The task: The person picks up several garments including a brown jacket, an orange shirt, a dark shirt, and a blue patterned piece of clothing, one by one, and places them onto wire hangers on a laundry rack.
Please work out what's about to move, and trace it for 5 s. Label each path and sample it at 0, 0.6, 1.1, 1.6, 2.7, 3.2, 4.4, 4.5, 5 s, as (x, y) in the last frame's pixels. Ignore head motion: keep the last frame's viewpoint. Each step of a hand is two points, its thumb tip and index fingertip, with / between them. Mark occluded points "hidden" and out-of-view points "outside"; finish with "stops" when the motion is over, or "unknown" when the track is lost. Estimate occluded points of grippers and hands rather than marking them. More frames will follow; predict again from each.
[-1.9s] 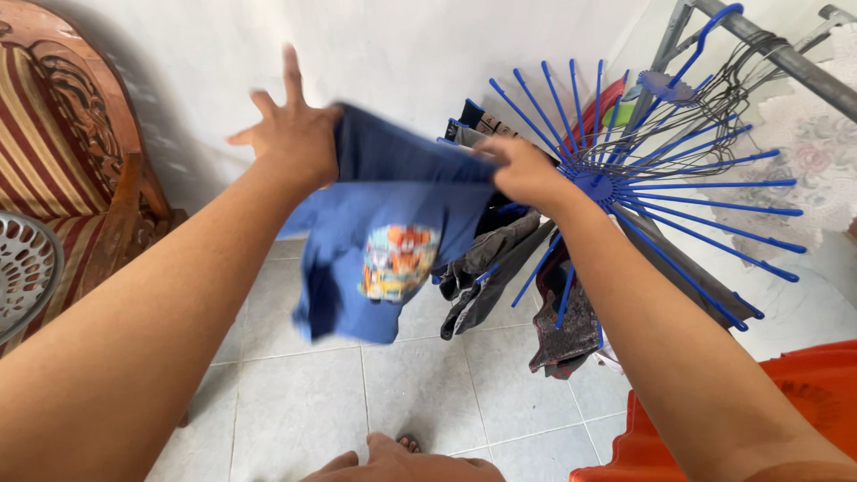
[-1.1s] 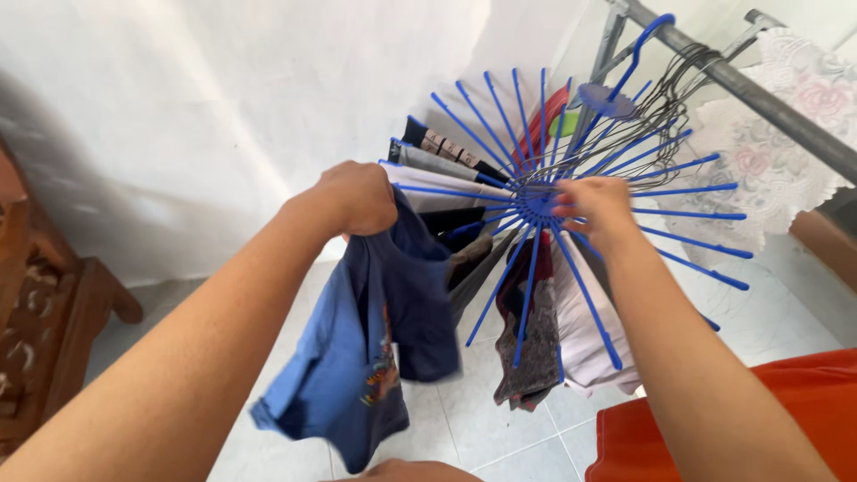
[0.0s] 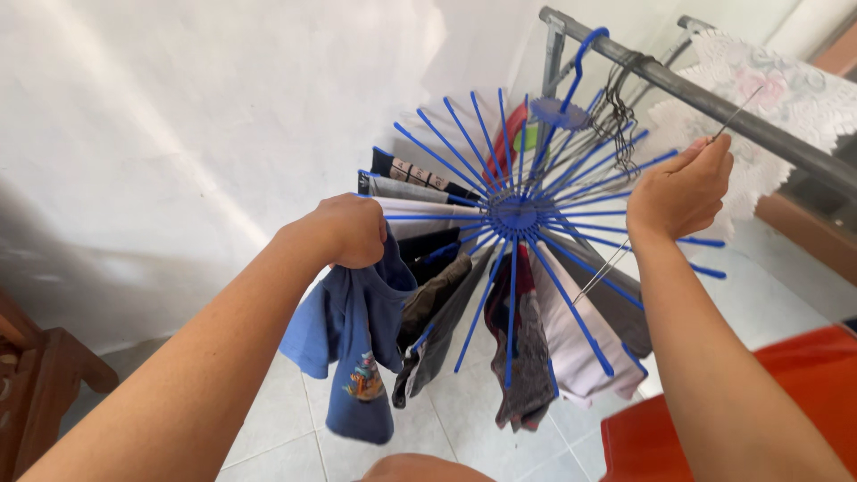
blue T-shirt with cartoon print: (351, 328) (346, 328) (358, 419) (369, 382) (375, 364) (401, 364) (802, 321) (819, 274) (785, 244)
silver wire hanger: (649, 214) (618, 250) (441, 265) (478, 281) (452, 267) (490, 281) (787, 287) (796, 268) outside
left hand: (362, 242)/(379, 245) (365, 256)/(396, 247) (353, 318)/(431, 322) (325, 317)/(380, 306) (306, 309)/(330, 295) (416, 303)/(411, 302) (750, 345)/(728, 318) (755, 326)/(726, 305) (740, 255)/(729, 252)
right hand: (703, 143)/(700, 149) (638, 244)/(625, 255) (505, 247)/(497, 266) (525, 258)/(528, 259) (511, 207)/(512, 212) (551, 218)/(551, 222) (763, 313)/(746, 307) (779, 289)/(770, 285) outside

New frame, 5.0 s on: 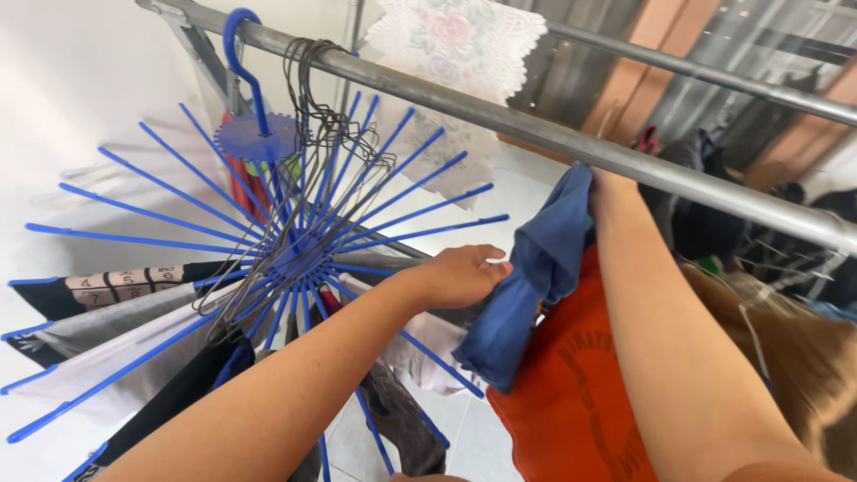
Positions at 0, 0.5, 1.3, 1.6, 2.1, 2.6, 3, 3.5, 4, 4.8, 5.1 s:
blue T-shirt with cartoon print: (536, 274) (559, 206) (557, 206) (564, 209) (556, 248) stops
silver wire hanger: (595, 154) (618, 101) (615, 107) (625, 108) (646, 147) hidden hidden hidden hidden hidden hidden
left hand: (507, 268)/(499, 255) (495, 241)/(486, 234) unknown
right hand: (586, 153)/(585, 151) (624, 93)/(621, 91) (608, 128)/(604, 120) (613, 132)/(612, 123) (582, 222)/(591, 213) (505, 337)/(505, 334) (499, 363)/(502, 372) (491, 358)/(495, 356) (503, 423)/(497, 408) (485, 339)/(491, 332) (380, 368)/(387, 348)

